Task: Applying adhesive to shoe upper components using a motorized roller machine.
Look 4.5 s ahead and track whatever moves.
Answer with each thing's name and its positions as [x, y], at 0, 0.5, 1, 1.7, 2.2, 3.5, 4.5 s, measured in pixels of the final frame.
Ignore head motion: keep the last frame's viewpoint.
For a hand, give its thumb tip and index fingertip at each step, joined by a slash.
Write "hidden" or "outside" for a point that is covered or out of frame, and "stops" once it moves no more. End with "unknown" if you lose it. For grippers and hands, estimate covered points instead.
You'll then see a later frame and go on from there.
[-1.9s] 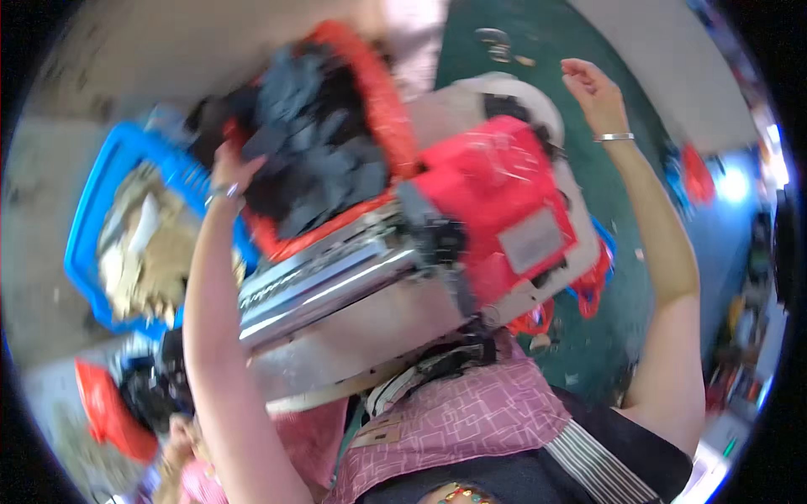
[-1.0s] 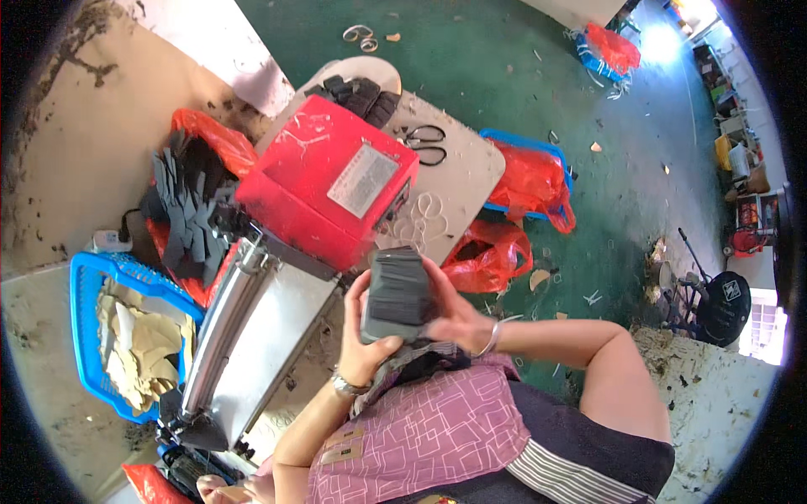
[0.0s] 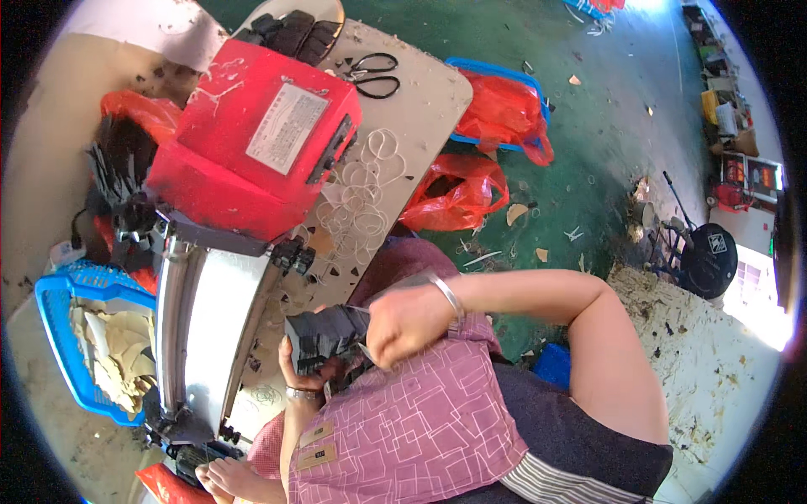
stack of dark gray shoe pieces: [325, 338] [319, 296] [318, 310] [292, 331] [325, 351] [404, 281] [511, 241]
left hand: [284, 338]/[313, 309] [321, 311]/[297, 305] [315, 332]/[289, 324] [264, 374]/[251, 347] [302, 375]/[289, 352] [418, 326]/[354, 253] [523, 255]/[495, 232]
right hand: [389, 367]/[385, 366] [329, 295]/[329, 271] [318, 330]/[313, 306] [263, 332]/[284, 337] [320, 361]/[319, 342] [449, 134]/[454, 128] [570, 215]/[572, 231]

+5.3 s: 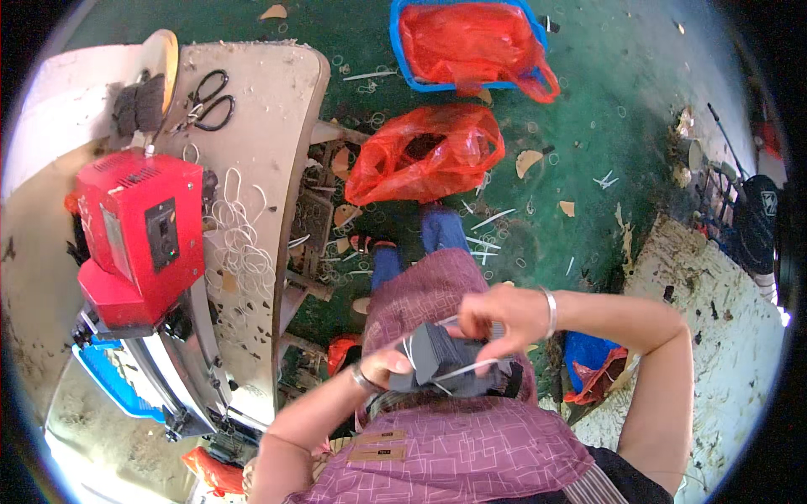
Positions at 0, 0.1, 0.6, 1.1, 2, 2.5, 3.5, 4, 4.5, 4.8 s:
stack of dark gray shoe pieces: [441, 359] [432, 365] [440, 335] [431, 291] [421, 159] hidden hidden hidden hidden hidden
stack of dark gray shoe pieces: hidden hidden hidden hidden hidden hidden [184, 358] [210, 404] [209, 411] [229, 409]
red plastic bag: [425, 154] [425, 154] [425, 154] [425, 154] [429, 153] [364, 196] stops
white rubber band: [454, 372] [460, 383] [453, 340] [435, 310] [424, 163] hidden hidden hidden hidden hidden
white rubber band: hidden hidden hidden hidden hidden hidden [190, 362] [205, 399] [204, 418] [227, 416]
left hand: [407, 374]/[461, 339] [412, 380]/[466, 347] [405, 346]/[447, 321] [398, 294]/[428, 280] [418, 192]/[412, 186] [384, 270]/[382, 250] [190, 391]/[179, 330] [210, 422]/[202, 359] [219, 431]/[202, 375] [233, 423]/[229, 381]
right hand: [481, 373]/[475, 331] [503, 390]/[494, 356] [519, 376]/[505, 370] [506, 335]/[478, 321] [478, 166]/[481, 164] [405, 159]/[412, 127] [200, 384]/[173, 333] [199, 405]/[196, 380] [205, 429]/[194, 407] [219, 420]/[214, 406]

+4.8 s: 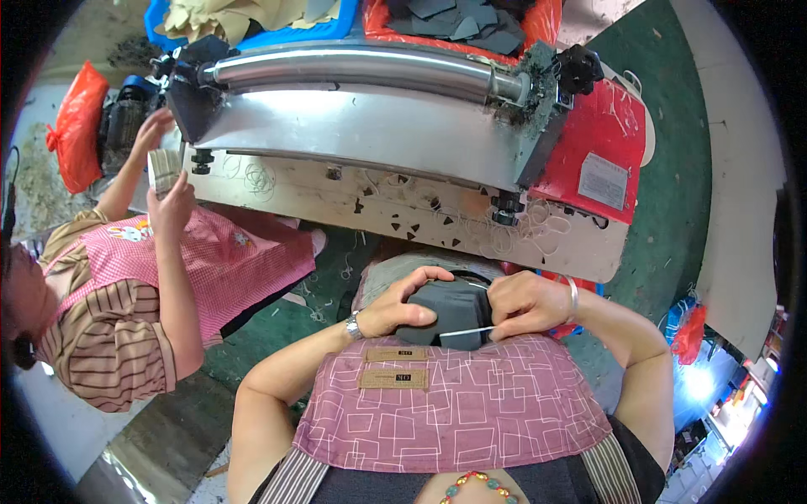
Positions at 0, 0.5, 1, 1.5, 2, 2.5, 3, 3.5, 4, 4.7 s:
stack of dark gray shoe pieces: [448, 312] [417, 267] [422, 232] [412, 224] [400, 236] [387, 191] [374, 165] [368, 170] [374, 172] [376, 167]
white rubber band: [467, 331] [432, 274] hidden hidden hidden hidden hidden hidden hidden hidden
left hand: [431, 325]/[453, 281] [410, 255]/[417, 245] [407, 222]/[422, 222] [407, 231]/[393, 201] [395, 239]/[399, 212] [379, 183]/[380, 162] [357, 149]/[368, 144] [348, 144]/[358, 147] stops
right hand: [493, 344]/[506, 331] [445, 282]/[463, 286] [506, 238]/[512, 232] [421, 240]/[431, 210] [410, 236]/[411, 217] [406, 180]/[408, 169] [415, 148]/[416, 136] [406, 147]/[409, 154] [414, 146]/[416, 154] [432, 109]/[432, 125]

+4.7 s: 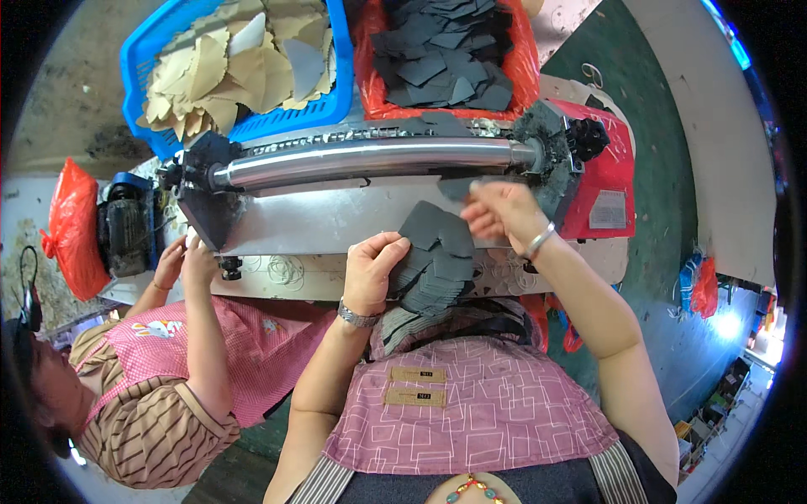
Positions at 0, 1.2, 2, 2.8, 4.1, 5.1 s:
stack of dark gray shoe pieces: [432, 257] [432, 258] [432, 264] [428, 285] [419, 261] [440, 278]
dark gray shoe piece: hidden hidden hidden [447, 117] [424, 183] [448, 197]
left hand: [404, 241]/[409, 240] [412, 241]/[414, 236] [407, 244]/[412, 250] [407, 259]/[411, 262] [413, 266]/[411, 257] [425, 252]/[411, 274]
right hand: [472, 188]/[473, 204] [461, 207]/[457, 217] [468, 220]/[468, 223] [448, 115]/[466, 107] [481, 189]/[464, 179] [471, 199]/[465, 198]

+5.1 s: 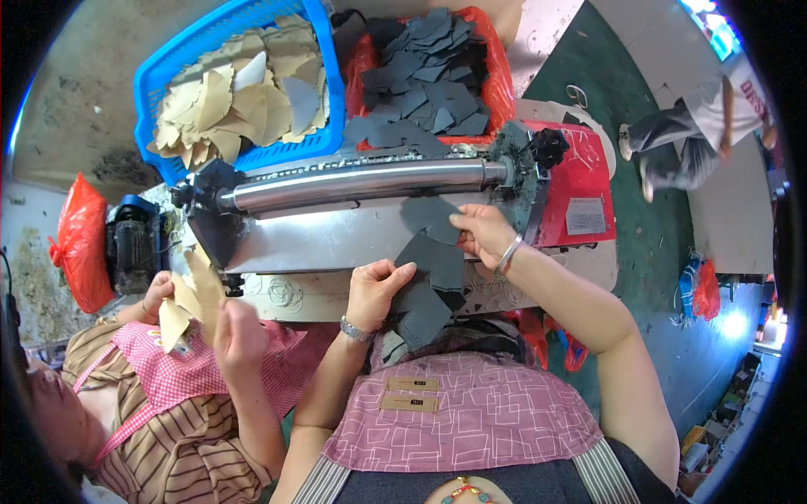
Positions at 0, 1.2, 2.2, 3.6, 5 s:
stack of dark gray shoe pieces: [426, 290] [422, 273] [419, 288] [406, 264] [418, 275]
left hand: [411, 266]/[400, 287] [404, 246]/[406, 264] [402, 262]/[410, 270] [390, 252]/[387, 246] [387, 259]/[388, 262]
right hand: [453, 217]/[447, 217] [440, 234]/[439, 244] [449, 221]/[450, 231] [459, 188]/[451, 199] [447, 244]/[445, 251]

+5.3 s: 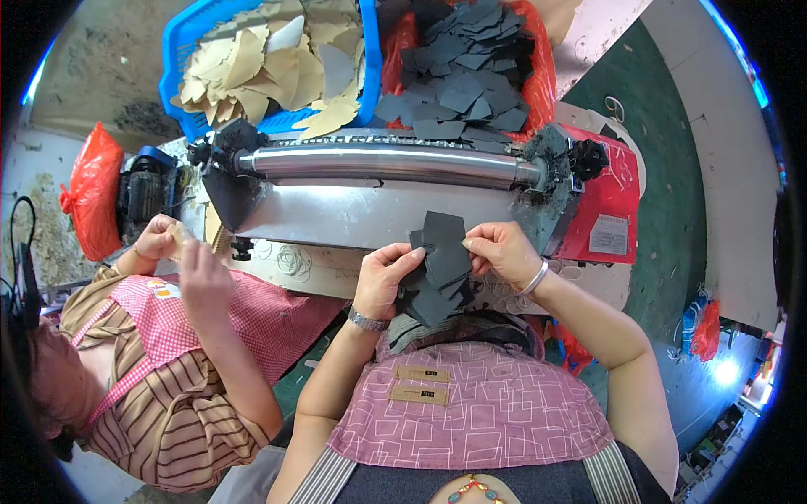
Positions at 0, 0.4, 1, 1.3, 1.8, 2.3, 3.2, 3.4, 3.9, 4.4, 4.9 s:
stack of dark gray shoe pieces: [434, 272] [427, 268] [436, 274] [436, 276] [418, 267] [403, 273] [428, 265] [441, 257] [434, 273] [439, 255] [435, 256]
single dark gray shoe piece: [445, 244] [455, 231] hidden hidden hidden hidden hidden hidden hidden hidden hidden
left hand: [420, 251]/[422, 253] [405, 246]/[405, 249] [420, 248]/[413, 252] [420, 252]/[412, 256] [399, 243]/[393, 250] [381, 258]/[374, 264] [402, 248]/[396, 255] [418, 236]/[412, 244] [412, 234]/[408, 238] [424, 245]/[421, 225] [410, 237]/[412, 235]
right hand: [467, 242]/[463, 246] [474, 227]/[469, 235] [461, 239]/[459, 243] [463, 238]/[463, 243] [495, 226]/[484, 208] [510, 136]/[464, 102] [491, 24]/outside [523, 16]/outside [488, 203]/[482, 210] [466, 247]/[464, 243] [463, 238]/[459, 242]

